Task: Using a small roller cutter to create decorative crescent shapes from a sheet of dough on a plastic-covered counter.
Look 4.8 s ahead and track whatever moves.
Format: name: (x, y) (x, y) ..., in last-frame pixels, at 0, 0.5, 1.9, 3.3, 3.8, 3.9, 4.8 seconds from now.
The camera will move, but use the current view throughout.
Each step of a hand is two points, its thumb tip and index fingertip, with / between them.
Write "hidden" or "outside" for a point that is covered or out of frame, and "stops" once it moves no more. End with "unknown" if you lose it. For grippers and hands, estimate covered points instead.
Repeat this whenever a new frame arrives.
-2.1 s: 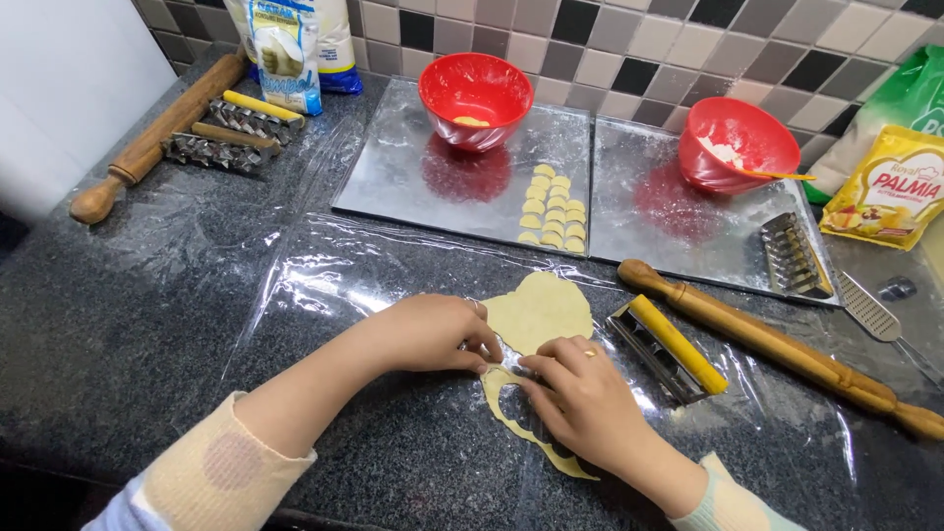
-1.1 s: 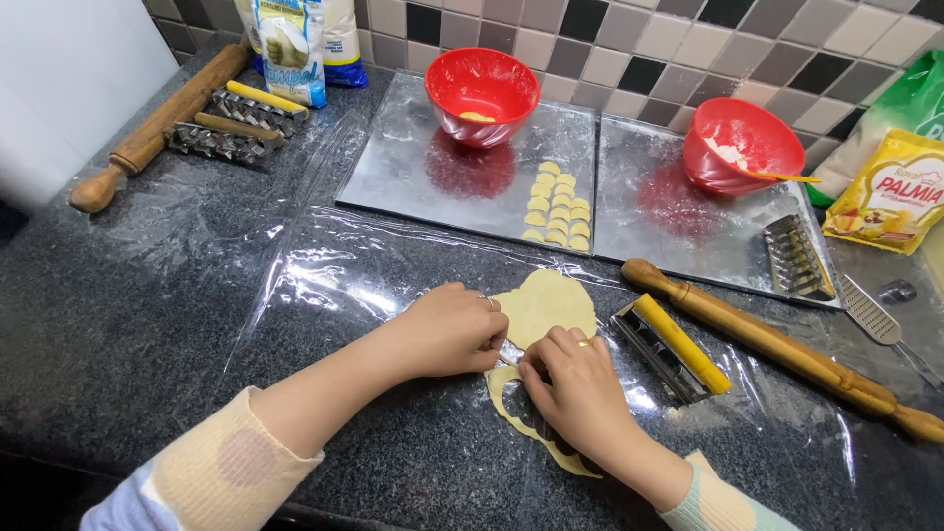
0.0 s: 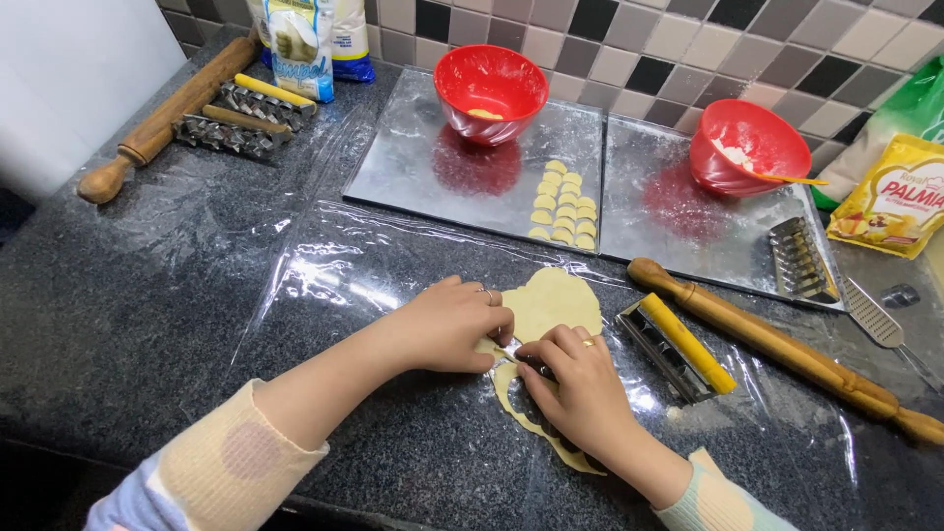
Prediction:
left hand: (491, 360)/(501, 343) (513, 369)/(510, 355) (508, 365)/(502, 368) (506, 364)/(511, 371) (495, 397)/(494, 364) (495, 401)/(492, 368) (516, 391)/(492, 373)
right hand: (519, 368)/(520, 356) (533, 364)/(530, 362) (522, 360)/(527, 366) (530, 369)/(523, 353) (521, 377)/(522, 379) (526, 376)/(529, 379) (517, 383)/(533, 382)

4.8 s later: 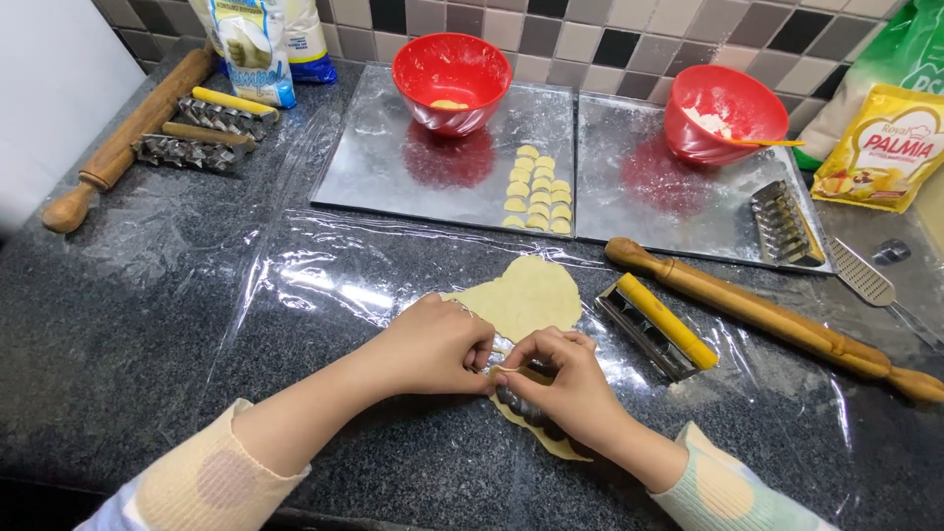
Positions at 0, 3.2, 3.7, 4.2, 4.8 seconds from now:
dough scrap strips: (518, 419) (488, 370) (488, 370) (504, 387) (492, 378)
crescent dough piece: (504, 369) (551, 143) stops
left hand: (495, 386)/(470, 370) (546, 149)/(539, 136) (492, 206)/(489, 193) (442, 245)/(439, 236) (452, 254)/(446, 243)

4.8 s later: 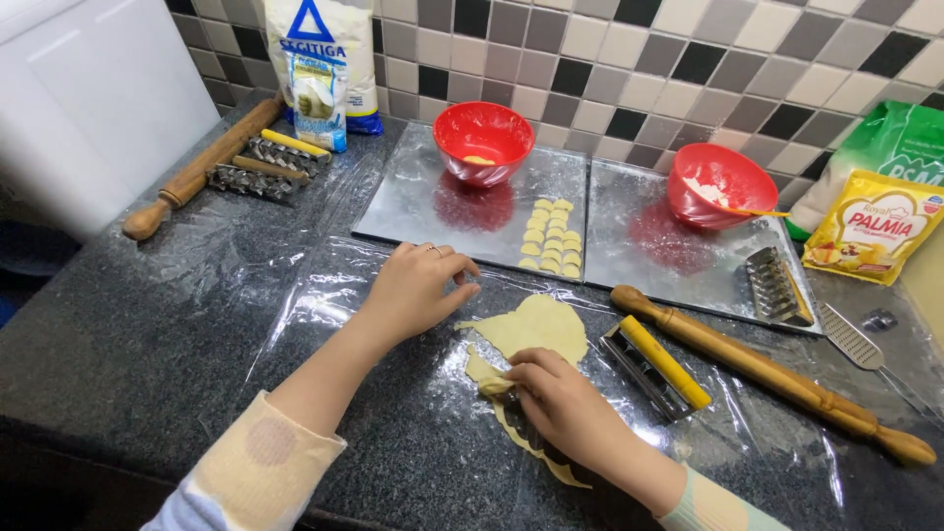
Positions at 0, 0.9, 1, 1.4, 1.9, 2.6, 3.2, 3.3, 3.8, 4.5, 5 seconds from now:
yellow-handled roller cutter: (656, 369) (656, 369) (656, 369) (656, 369) (656, 369) (656, 369) (656, 369) (656, 369) (656, 369) (642, 348) (640, 339)
dough scrap strips: (504, 406) (492, 443) (503, 453) (575, 513) (584, 464) (556, 446) (538, 320) (531, 318) (519, 322) (458, 285) hidden
left hand: (477, 287)/(473, 277) (473, 288)/(468, 276) (473, 288)/(469, 276) (472, 288)/(468, 276) (473, 343)/(458, 337) (474, 353)/(468, 356) (534, 329)/(524, 324) (530, 323)/(514, 306) (522, 312)/(545, 307) (467, 268)/(465, 283) (436, 246)/(444, 262)
right hand: (516, 391)/(507, 377) (505, 430)/(501, 427) (520, 432)/(512, 433) (566, 489)/(517, 449) (598, 447)/(579, 453) (566, 462)/(548, 454) (551, 342)/(540, 307) (546, 339)/(536, 311) (525, 336)/(531, 323) (629, 333)/(627, 325) (629, 345)/(627, 312)

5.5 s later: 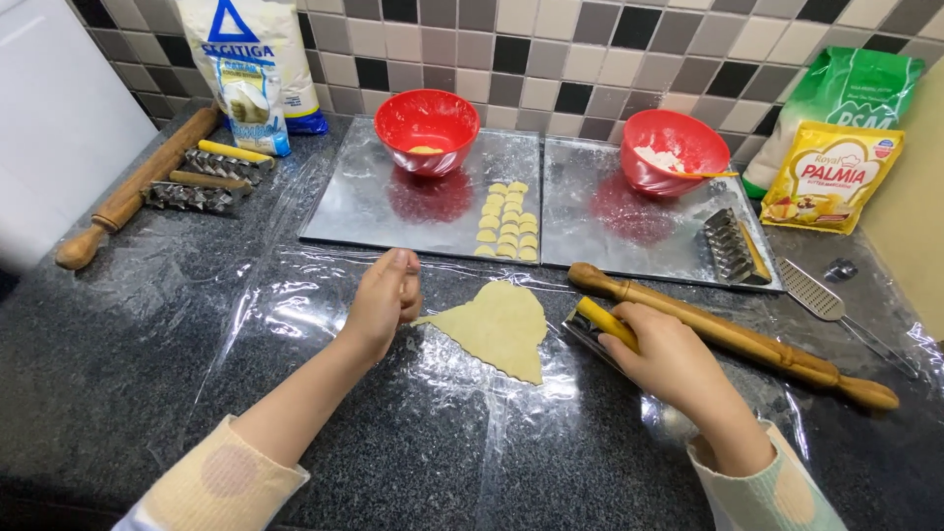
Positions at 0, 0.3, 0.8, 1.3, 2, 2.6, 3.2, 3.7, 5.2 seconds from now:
yellow-handled roller cutter: (603, 330) (571, 369) (564, 375) (563, 374) (565, 372) (564, 375) (602, 332) (627, 333) (627, 333)
left hand: (398, 251)/(412, 271) (449, 302)/(466, 277) (481, 365)/(492, 351) (481, 368)/(492, 350) stops
right hand: (606, 343)/(607, 320) (583, 385)/(571, 341) (576, 389)/(560, 349) (577, 386)/(558, 352) (580, 382)/(560, 350) (572, 386)/(555, 361) (594, 335)/(605, 306) (546, 376)/(543, 364) (548, 363)/(549, 365)

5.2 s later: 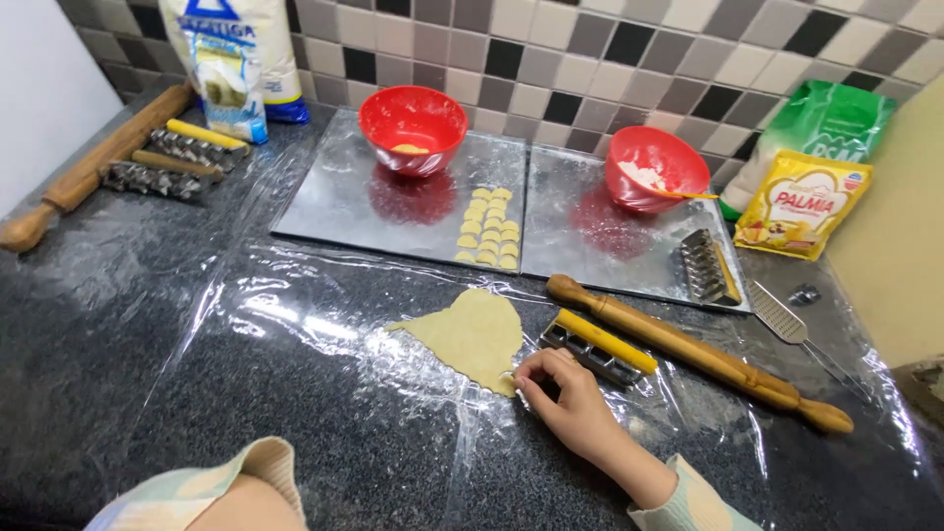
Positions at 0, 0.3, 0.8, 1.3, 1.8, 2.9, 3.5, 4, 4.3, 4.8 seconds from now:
yellow-handled roller cutter: (599, 348) (599, 348) (599, 348) (599, 348) (599, 348) (599, 348) (599, 348) (575, 341) (530, 381) (515, 382)
crescent dough piece: (512, 378) (509, 381) (512, 386) (512, 359) (483, 197) (489, 186) stops
right hand: (519, 380)/(519, 382) (519, 382)/(518, 380) (512, 389)/(518, 373) (532, 385)/(526, 360) (515, 396)/(504, 382) (511, 404)/(498, 393) (522, 398)/(511, 388) (585, 353)/(588, 324) (542, 395)/(536, 353) (531, 397)/(523, 356)

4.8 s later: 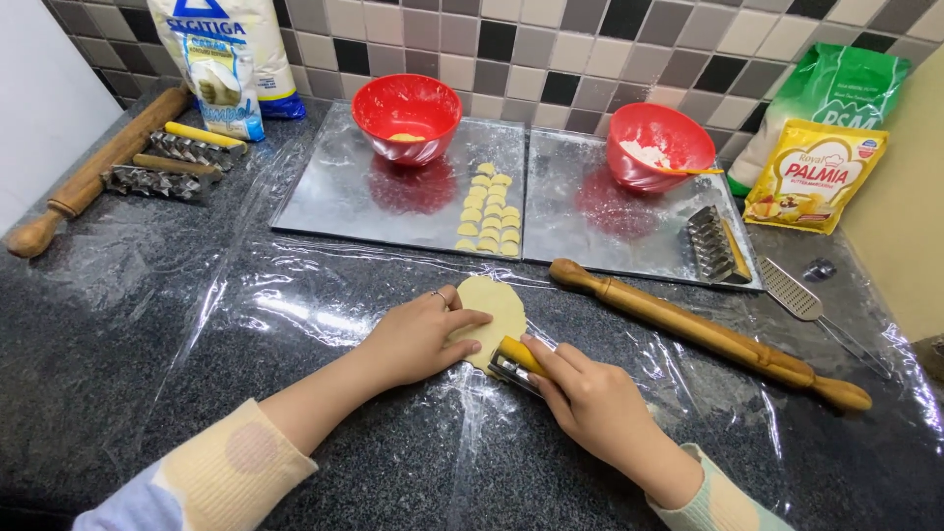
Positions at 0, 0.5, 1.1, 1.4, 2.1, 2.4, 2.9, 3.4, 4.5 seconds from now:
yellow-handled roller cutter: (519, 364) (518, 362) (584, 314) (610, 335) (610, 335) (610, 335) (610, 335) (610, 335) (587, 315)
crescent dough piece: hidden hidden (500, 361) (499, 358) (501, 359) (501, 363) (504, 360) (444, 241) (444, 239)
left hand: (478, 347)/(489, 319) (478, 348)/(489, 319) (476, 349)/(484, 323) (478, 348)/(489, 318) (477, 349)/(489, 318) (476, 350)/(490, 318) (510, 374)/(517, 351) (451, 240)/(450, 241) (414, 268)/(444, 275)
right hand: (535, 379)/(526, 339) (534, 379)/(525, 342) (580, 323)/(578, 297) (507, 370)/(502, 349) (501, 364)/(506, 360) (508, 362)/(501, 355) (518, 361)/(511, 347) (513, 369)/(497, 360) (588, 325)/(598, 297)

